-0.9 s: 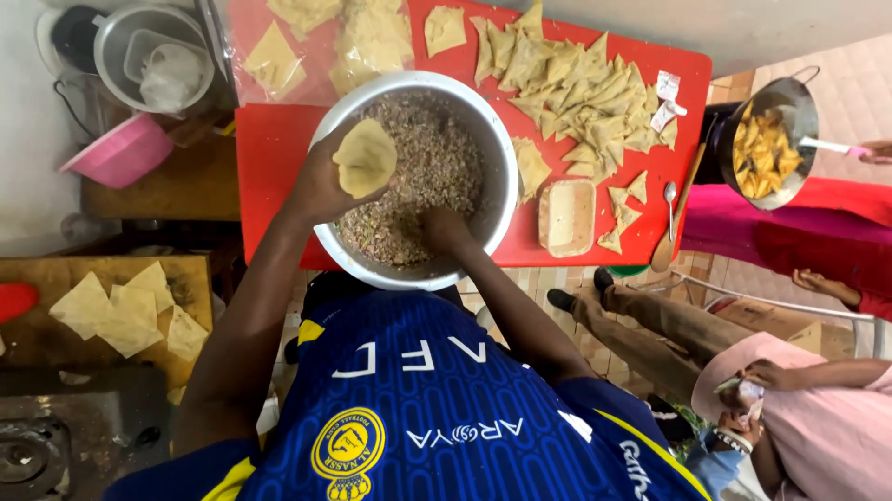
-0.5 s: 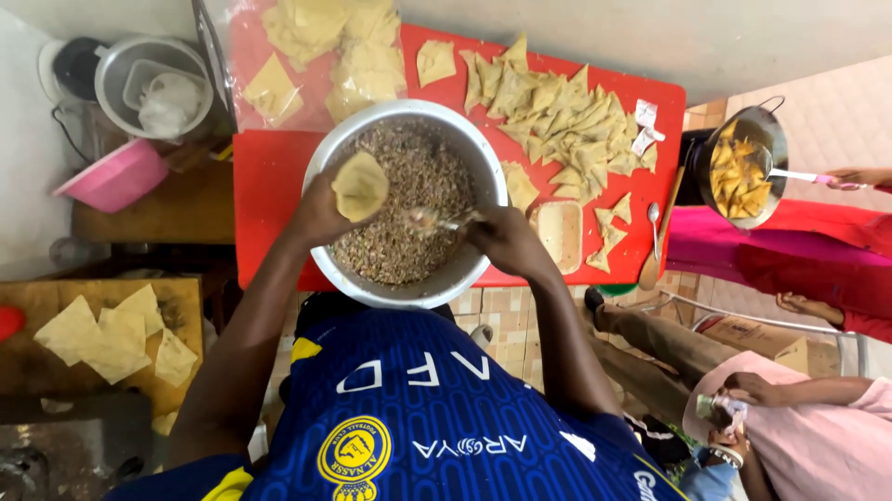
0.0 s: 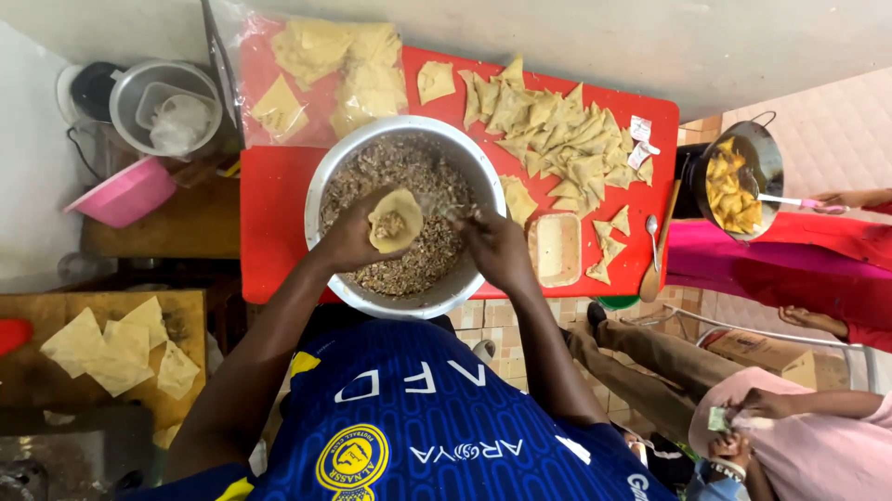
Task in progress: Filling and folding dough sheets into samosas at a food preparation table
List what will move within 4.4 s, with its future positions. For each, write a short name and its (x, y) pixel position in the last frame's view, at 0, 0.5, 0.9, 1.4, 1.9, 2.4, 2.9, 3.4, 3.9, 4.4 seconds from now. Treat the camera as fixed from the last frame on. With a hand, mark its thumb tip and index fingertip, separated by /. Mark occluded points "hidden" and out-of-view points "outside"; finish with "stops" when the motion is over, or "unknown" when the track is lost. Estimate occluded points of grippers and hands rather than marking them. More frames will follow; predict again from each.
filled dough cone samosa: (394, 221) (400, 204) (418, 209) (432, 232) (467, 214) (494, 203) (513, 232) (489, 193) (529, 207) hidden
left hand: (402, 251)/(402, 201) (424, 247)/(413, 218) (431, 238)/(432, 237) (460, 268)/(475, 236) (478, 218)/(478, 205) (498, 210)/(499, 193) (508, 249)/(520, 210) (481, 184)/(480, 167) (536, 217)/(532, 208) (558, 161)/(559, 144)
right hand: (451, 228)/(455, 224) (444, 246)/(437, 241) (432, 249)/(424, 211) (446, 241)/(449, 240) (542, 240)/(552, 232) (524, 271)/(533, 266) (569, 248)/(591, 237) (488, 221)/(515, 221) (549, 256)/(573, 239) (540, 229)/(543, 224)

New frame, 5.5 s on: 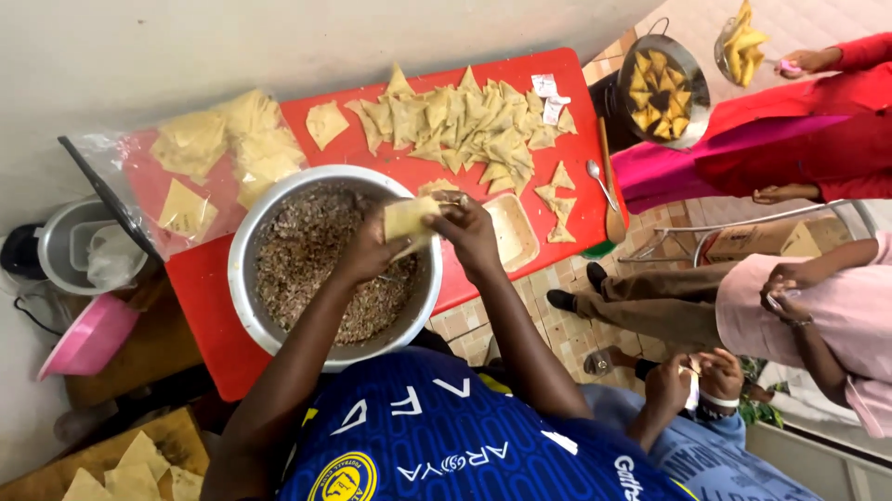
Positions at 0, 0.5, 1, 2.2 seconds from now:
thin dough sheet: (410, 221) (381, 231) (368, 243) (278, 273)
left hand: (407, 244)/(404, 206) (371, 240)/(364, 218) (355, 259)/(336, 227) (292, 301)/(255, 250)
right hand: (424, 219)/(432, 193) (386, 238)/(392, 216) (379, 238)/(388, 222) (377, 269)/(375, 265)

